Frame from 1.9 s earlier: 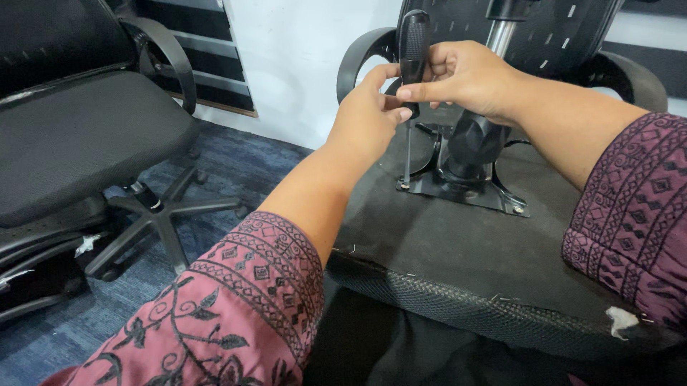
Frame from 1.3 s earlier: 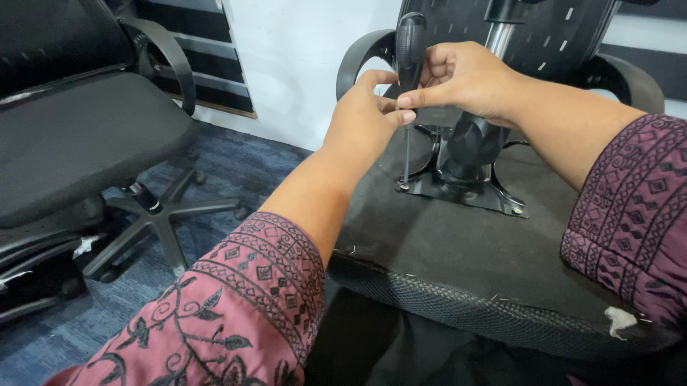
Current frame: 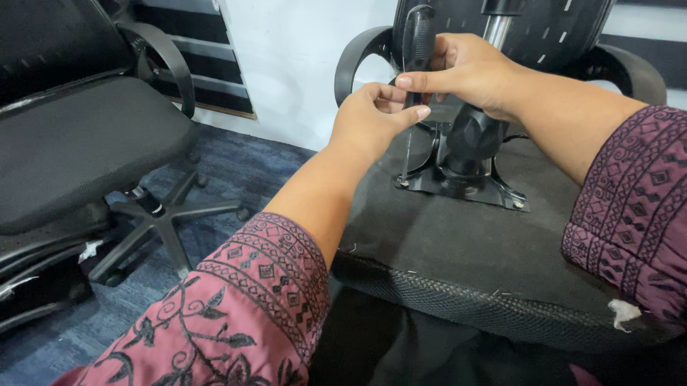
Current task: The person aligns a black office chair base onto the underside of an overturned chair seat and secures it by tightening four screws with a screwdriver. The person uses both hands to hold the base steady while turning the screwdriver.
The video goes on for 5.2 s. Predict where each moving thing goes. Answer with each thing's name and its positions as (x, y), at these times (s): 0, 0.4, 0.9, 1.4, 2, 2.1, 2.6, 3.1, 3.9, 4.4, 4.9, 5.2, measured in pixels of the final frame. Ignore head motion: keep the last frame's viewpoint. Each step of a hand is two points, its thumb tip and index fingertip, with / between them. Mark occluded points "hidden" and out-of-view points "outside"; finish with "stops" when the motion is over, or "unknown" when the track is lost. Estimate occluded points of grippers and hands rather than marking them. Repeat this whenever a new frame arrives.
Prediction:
left hand: (424, 114)/(399, 102) (409, 102)/(410, 107) (413, 103)/(402, 101) (415, 109)/(396, 106) (411, 107)/(398, 102) (409, 105)/(402, 101) (414, 108)/(410, 102) (420, 113)/(398, 107) (400, 184)/(402, 174) (402, 184)/(402, 175) (397, 156)/(397, 133) (411, 113)/(397, 90)

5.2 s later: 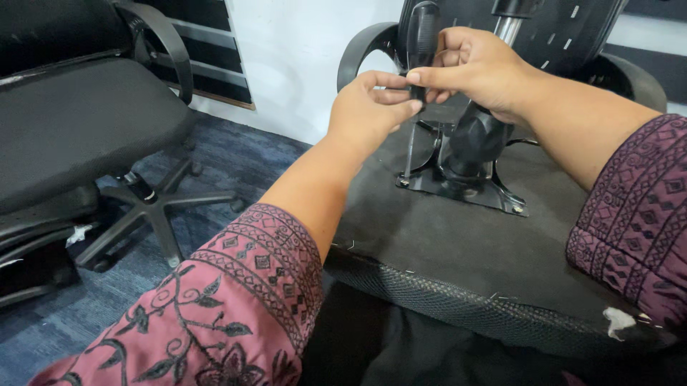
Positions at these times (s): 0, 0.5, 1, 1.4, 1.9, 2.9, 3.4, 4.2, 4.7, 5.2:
left hand: (416, 109)/(402, 86) (429, 103)/(404, 80) (429, 103)/(407, 83) (428, 103)/(406, 84) (419, 103)/(404, 83) (405, 169)/(407, 164) (404, 173)/(403, 165) (430, 118)/(409, 106) (421, 101)/(413, 93) (423, 101)/(406, 90)
right hand: (414, 76)/(420, 65) (412, 81)/(409, 69) (412, 77)/(409, 66) (411, 77)/(409, 66) (413, 78)/(411, 62) (419, 70)/(413, 51) (421, 82)/(410, 52) (411, 96)/(412, 54) (425, 72)/(412, 48) (422, 81)/(410, 53)

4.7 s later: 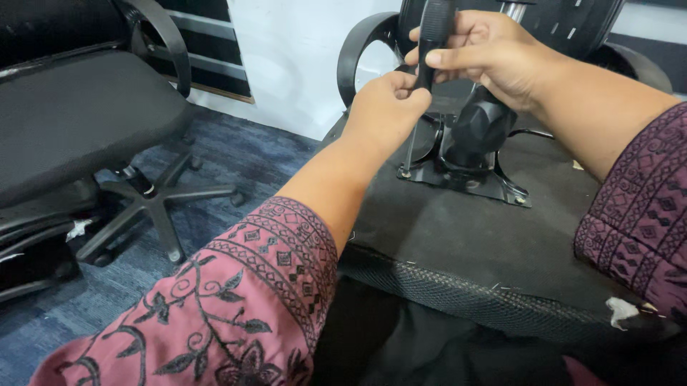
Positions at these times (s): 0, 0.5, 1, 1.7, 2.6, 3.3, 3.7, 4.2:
left hand: (428, 90)/(419, 82) (429, 90)/(412, 79) (426, 86)/(418, 79) (429, 96)/(418, 89) (432, 100)/(413, 92) (422, 33)/(398, 28) (427, 41)/(412, 31) (441, 30)/(418, 26)
right hand: (432, 60)/(419, 35) (430, 69)/(418, 40) (428, 77)/(417, 59) (420, 85)/(413, 63) (423, 79)/(416, 57) (421, 75)/(417, 52) (420, 80)/(419, 65) (421, 81)/(420, 72)

